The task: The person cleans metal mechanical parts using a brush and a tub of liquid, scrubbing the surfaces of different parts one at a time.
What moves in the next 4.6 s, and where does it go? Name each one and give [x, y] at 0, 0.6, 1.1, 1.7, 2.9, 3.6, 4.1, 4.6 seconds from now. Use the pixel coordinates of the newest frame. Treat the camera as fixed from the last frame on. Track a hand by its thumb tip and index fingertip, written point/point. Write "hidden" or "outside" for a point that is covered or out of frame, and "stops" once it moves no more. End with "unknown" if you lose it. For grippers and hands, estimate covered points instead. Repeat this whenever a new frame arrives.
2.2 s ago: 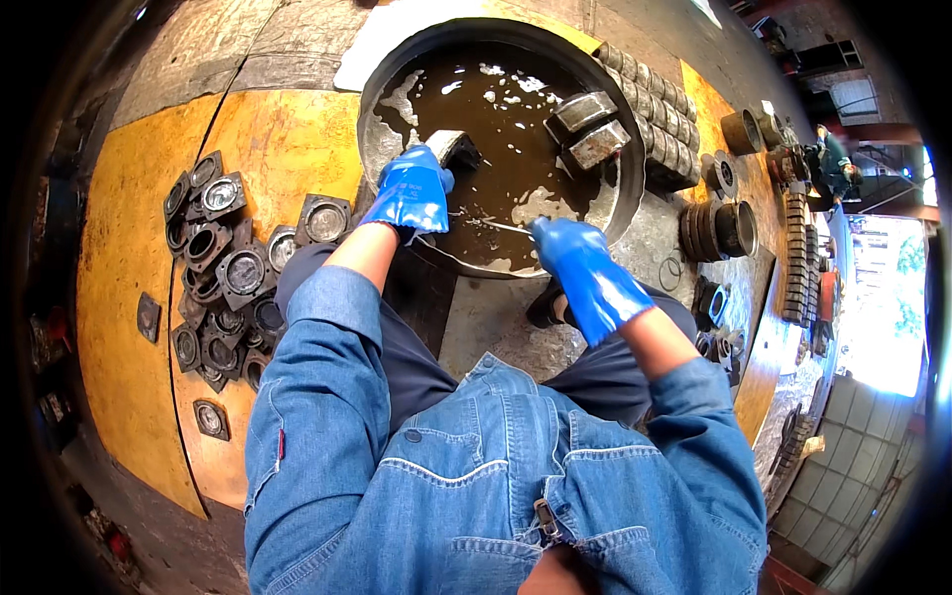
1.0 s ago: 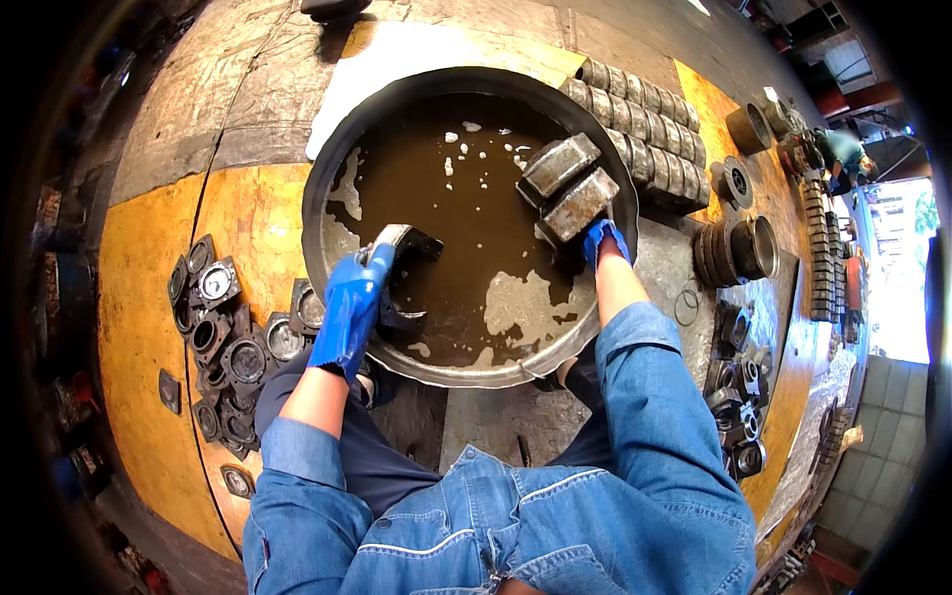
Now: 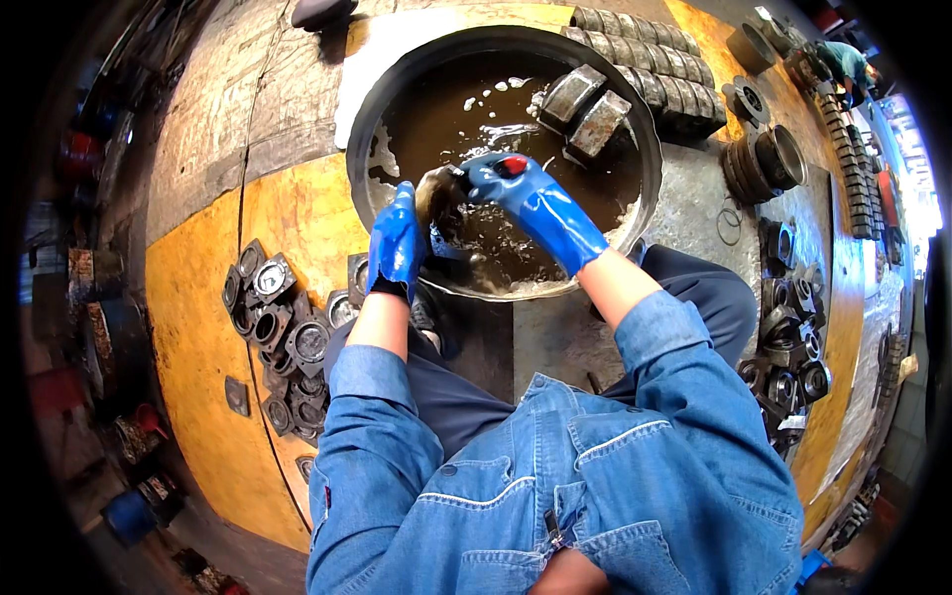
square metal housing with round bore: [442, 211] [445, 210] [444, 212] [448, 210] [406, 231] [436, 213] stops
brush with red-tipped handle: [486, 174] [501, 172] [500, 169] [500, 227] [435, 220] [444, 242] [472, 209] [465, 204]
left hand: [408, 206]/[410, 194] [416, 200]/[412, 191] [413, 193]/[415, 193] [411, 204]/[414, 191] [390, 226]/[398, 198] [429, 212]/[431, 192] [418, 212]/[421, 196] [410, 212]/[412, 196]
right hand: [469, 176]/[465, 178] [502, 159]/[498, 164] [526, 153]/[505, 156] [504, 227]/[510, 245] [467, 217]/[466, 211] [455, 233]/[455, 231] [464, 220]/[463, 211] [458, 211]/[446, 207]

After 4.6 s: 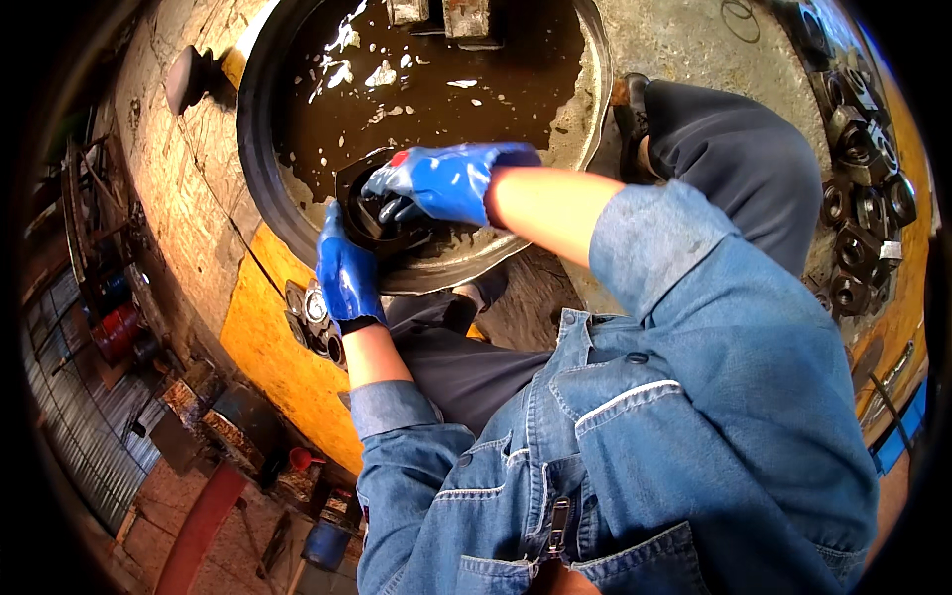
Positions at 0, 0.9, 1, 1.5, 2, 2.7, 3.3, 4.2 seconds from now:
brush with red-tipped handle: [390, 178] [378, 186] [388, 206] [408, 168] [376, 156] [372, 185] [407, 161] [363, 200]
left hand: [351, 219]/[346, 198] [347, 195]/[364, 191] [343, 193]/[366, 189] [358, 209]/[356, 188] [341, 198]/[362, 188] stops
right hand: [384, 196]/[376, 193] [397, 204]/[403, 197] [407, 197]/[407, 195] [397, 185]/[408, 152] [399, 197]/[390, 172] [399, 217]/[403, 209] [412, 189]/[400, 165] [402, 199]/[394, 192]

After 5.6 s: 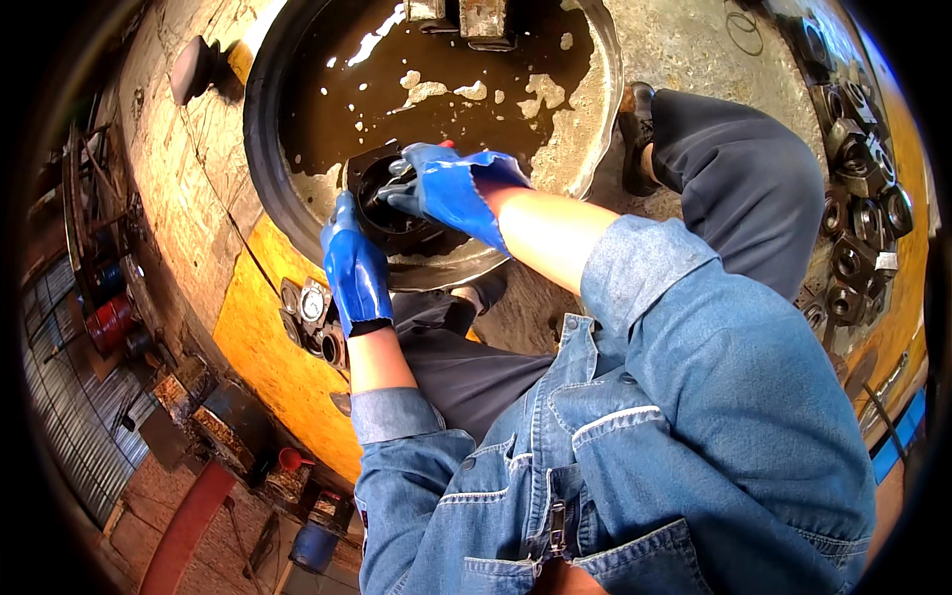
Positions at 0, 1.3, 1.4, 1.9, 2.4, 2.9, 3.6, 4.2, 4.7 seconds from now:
square metal housing with round bore: [384, 199] [385, 196] [383, 200] [384, 205] [380, 197] [384, 176] [385, 168] stops
brush with red-tipped handle: [422, 164] [400, 195] [396, 177] [414, 158] [431, 208] [403, 173] [432, 148] [409, 140] [438, 148]
left hand: [346, 193]/[366, 191] [348, 184]/[373, 182] [347, 188]/[372, 184] [349, 184]/[375, 179] [349, 186]/[375, 177] [362, 180]/[383, 181] [374, 165]/[375, 168] [373, 167]/[382, 176] [385, 163]/[389, 171]
right hand: [392, 187]/[397, 169] [405, 199]/[406, 195] [398, 197]/[408, 198] [411, 174]/[402, 154] [421, 207]/[425, 197] [408, 198]/[402, 188] [433, 158]/[425, 147] [425, 177]/[438, 156] [431, 150]/[419, 138]

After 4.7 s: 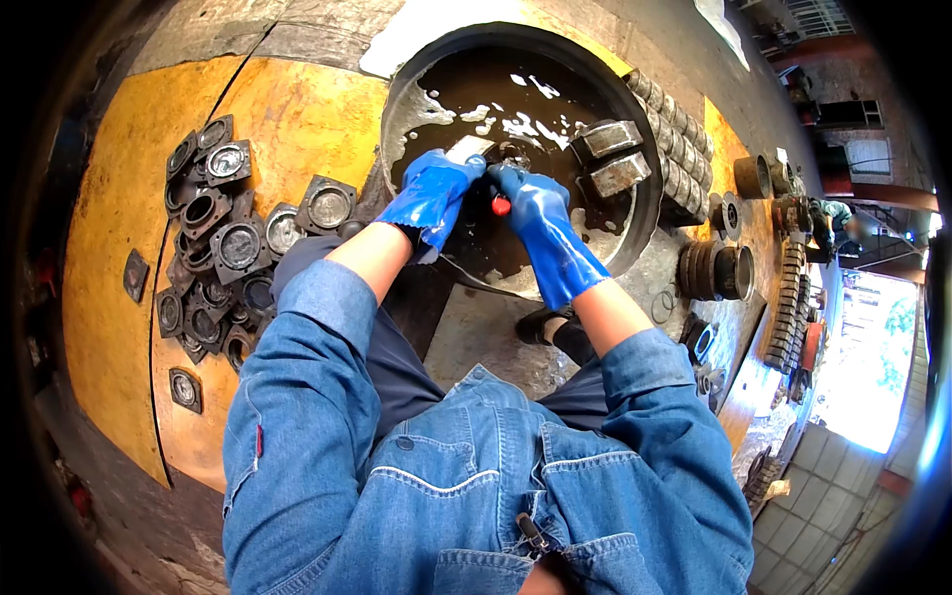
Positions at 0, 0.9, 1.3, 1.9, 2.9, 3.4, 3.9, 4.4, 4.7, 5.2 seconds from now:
square metal housing with round bore: [472, 164] [479, 161] [479, 163] [479, 163] [479, 165] [494, 177] [506, 193] [499, 193] stops
brush with red-tipped handle: [500, 193] [488, 187] [504, 185] [495, 183] [532, 231] [575, 200] [555, 203] [553, 201] [565, 196] [538, 200]
left hand: [481, 162]/[454, 164] [491, 162]/[458, 164] [484, 161]/[459, 160] [483, 163]/[458, 165] [487, 183]/[458, 161] [479, 199]/[465, 163] [492, 206]/[489, 157] [486, 125]/[491, 130] [475, 116]/[487, 131] [473, 115]/[485, 126]
right hand: [499, 190]/[496, 176] [491, 209]/[496, 200] [499, 194]/[502, 182] [485, 206]/[493, 200] [506, 233]/[510, 229] [584, 192]/[571, 191] [561, 193]/[551, 188] [549, 190]/[533, 197] [568, 178]/[558, 181] [532, 191]/[529, 205]

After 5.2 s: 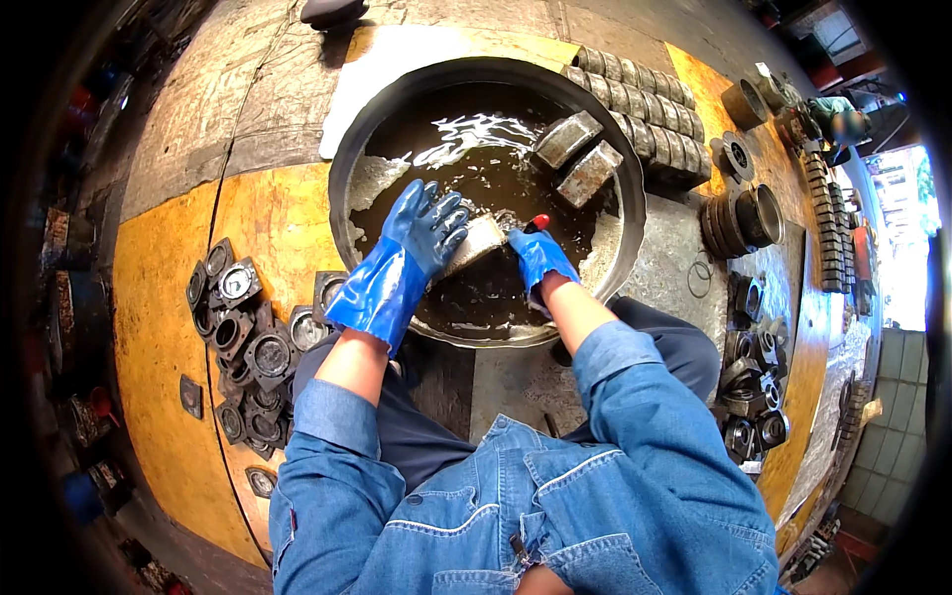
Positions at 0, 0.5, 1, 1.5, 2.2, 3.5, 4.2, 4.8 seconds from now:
square metal housing with round bore: [470, 244] [475, 240] [482, 236] [461, 250] [464, 257] [494, 259] [499, 252] [451, 245]
brush with red-tipped handle: [521, 231] [519, 194] [529, 191] [511, 182] [513, 236] [532, 204] [536, 225] [507, 206]
left hand: [414, 182]/[437, 183] [424, 164]/[451, 168] [422, 166]/[454, 171] [488, 229]/[502, 248] [456, 269]/[468, 236] [516, 277]/[489, 263] [516, 266]/[502, 258] [444, 231]/[440, 229]
right hand: [508, 226]/[515, 238] [508, 182]/[504, 192] [517, 179]/[509, 182] [513, 176]/[510, 187] [504, 221]/[497, 233] [531, 209]/[518, 210] [526, 226]/[528, 235] [499, 207]/[498, 203]

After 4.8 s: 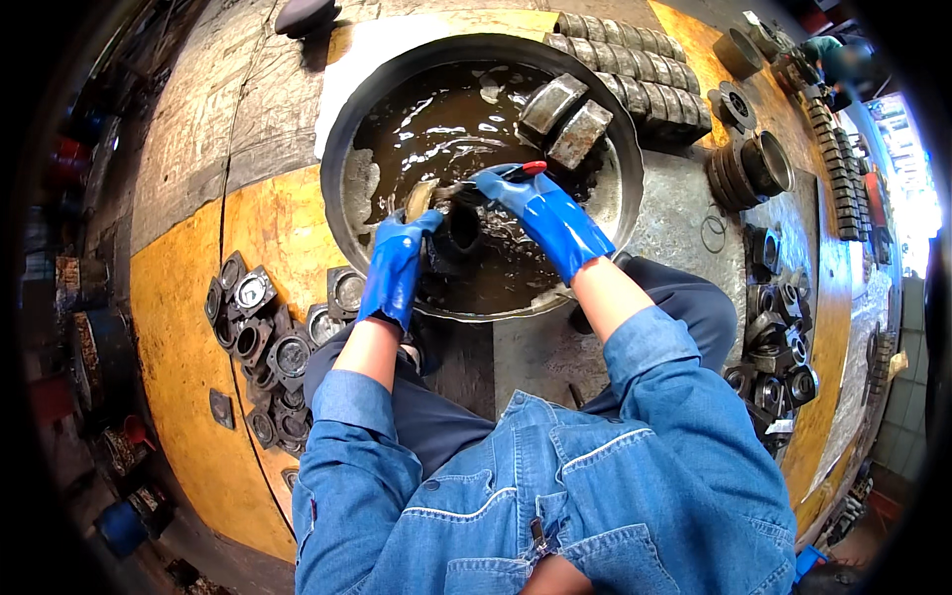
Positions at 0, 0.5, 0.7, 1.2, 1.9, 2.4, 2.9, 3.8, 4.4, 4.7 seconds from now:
brush with red-tipped handle: [494, 180] [472, 177] [500, 190] [465, 205] [480, 236] [491, 214] [476, 224] [494, 263] [517, 211] [514, 250]
left hand: [437, 214]/[434, 212] [424, 212]/[425, 215] [426, 212]/[427, 215] [408, 204]/[413, 215] [416, 198]/[432, 212] [417, 197]/[434, 214] [420, 194]/[435, 212] [415, 195]/[426, 217] stops
right hand: [485, 182]/[485, 179] [462, 181]/[463, 186] [494, 183]/[491, 192] [444, 211]/[442, 214] [469, 235]/[455, 231] [485, 199]/[478, 208] [472, 221]/[471, 217] [489, 252]/[489, 267] [505, 203]/[503, 209] [509, 233]/[502, 242]

